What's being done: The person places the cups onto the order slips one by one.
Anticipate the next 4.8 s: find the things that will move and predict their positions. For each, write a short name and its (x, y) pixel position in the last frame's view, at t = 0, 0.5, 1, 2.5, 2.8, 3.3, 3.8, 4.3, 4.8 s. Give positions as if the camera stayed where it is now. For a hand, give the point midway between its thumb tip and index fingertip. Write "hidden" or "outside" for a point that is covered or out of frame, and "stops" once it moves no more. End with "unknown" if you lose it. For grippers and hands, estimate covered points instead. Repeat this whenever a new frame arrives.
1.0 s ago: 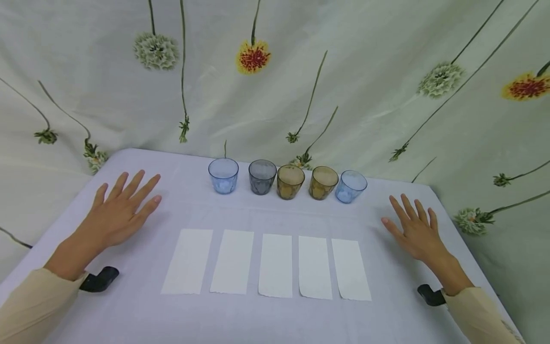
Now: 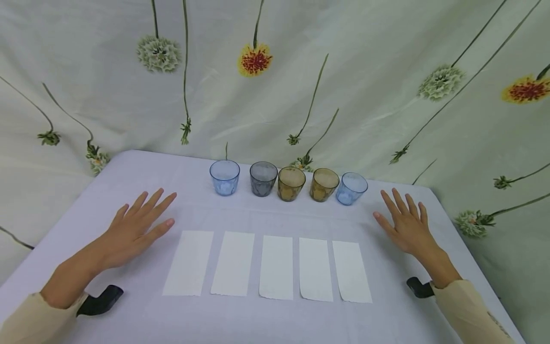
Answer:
left hand: (164, 208) (178, 226) (179, 249) (177, 258) (177, 260) stops

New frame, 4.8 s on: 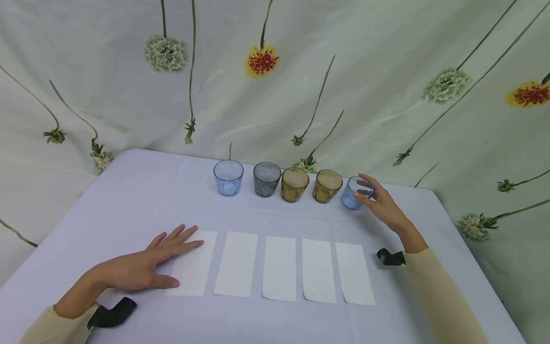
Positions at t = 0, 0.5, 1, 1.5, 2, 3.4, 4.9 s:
blue glass cup: (358, 193) (362, 197) (364, 203) (365, 212) (363, 219) (362, 232) (362, 252)
right hand: (345, 184) (349, 188) (351, 196) (349, 204) (348, 211) (347, 227) (343, 251)

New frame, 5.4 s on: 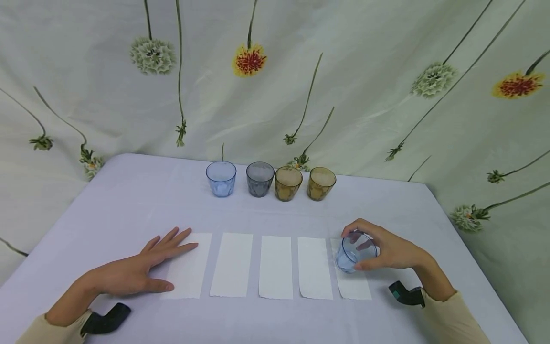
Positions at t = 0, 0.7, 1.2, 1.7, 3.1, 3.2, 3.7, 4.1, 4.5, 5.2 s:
right hand: (337, 250) (338, 252) (339, 252) (340, 253) (336, 214) (335, 211) (329, 187) (320, 178) (312, 175) (307, 176)

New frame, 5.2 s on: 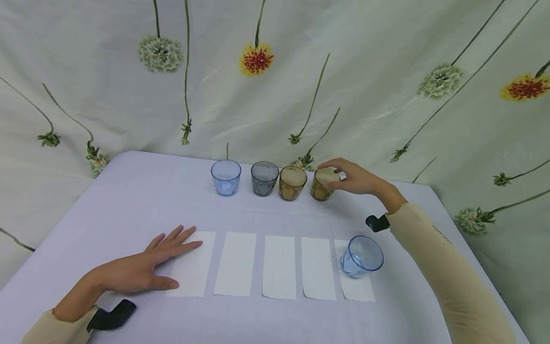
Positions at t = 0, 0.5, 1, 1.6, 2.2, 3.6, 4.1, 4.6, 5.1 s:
amber glass cup: (325, 183) (324, 184) (324, 184) (324, 185) (328, 187) (334, 200) (335, 205) (333, 210) (333, 214)
right hand: (311, 176) (309, 177) (309, 178) (307, 180) (311, 182) (314, 200) (315, 204) (313, 211) (313, 214)

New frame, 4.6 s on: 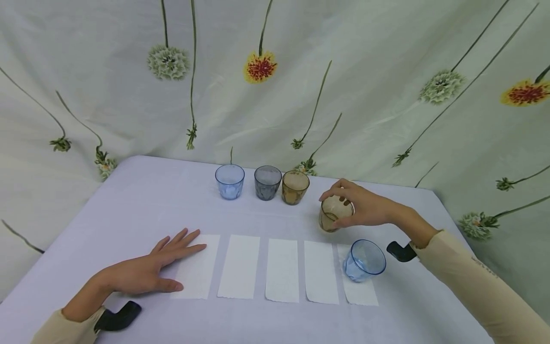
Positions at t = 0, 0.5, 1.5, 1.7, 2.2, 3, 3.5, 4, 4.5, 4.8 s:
amber glass cup: (335, 213) (335, 217) (334, 222) (333, 224) (330, 231) (327, 241) (327, 248) (327, 255) stops
right hand: (316, 214) (315, 218) (313, 225) (312, 226) (310, 232) (309, 243) (308, 250) (309, 255) stops

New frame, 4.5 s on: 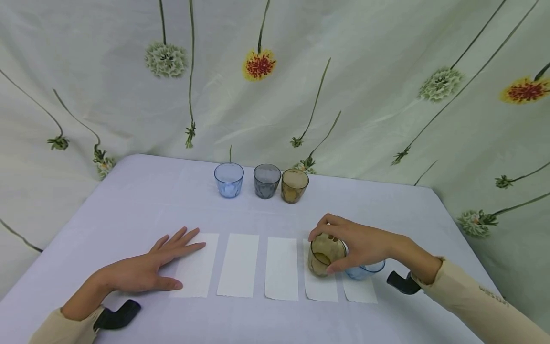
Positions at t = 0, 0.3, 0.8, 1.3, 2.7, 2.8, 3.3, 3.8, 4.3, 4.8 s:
right hand: (308, 256) (307, 255) (306, 256) (306, 256) (360, 232) (362, 234) (369, 239) (363, 245) stops

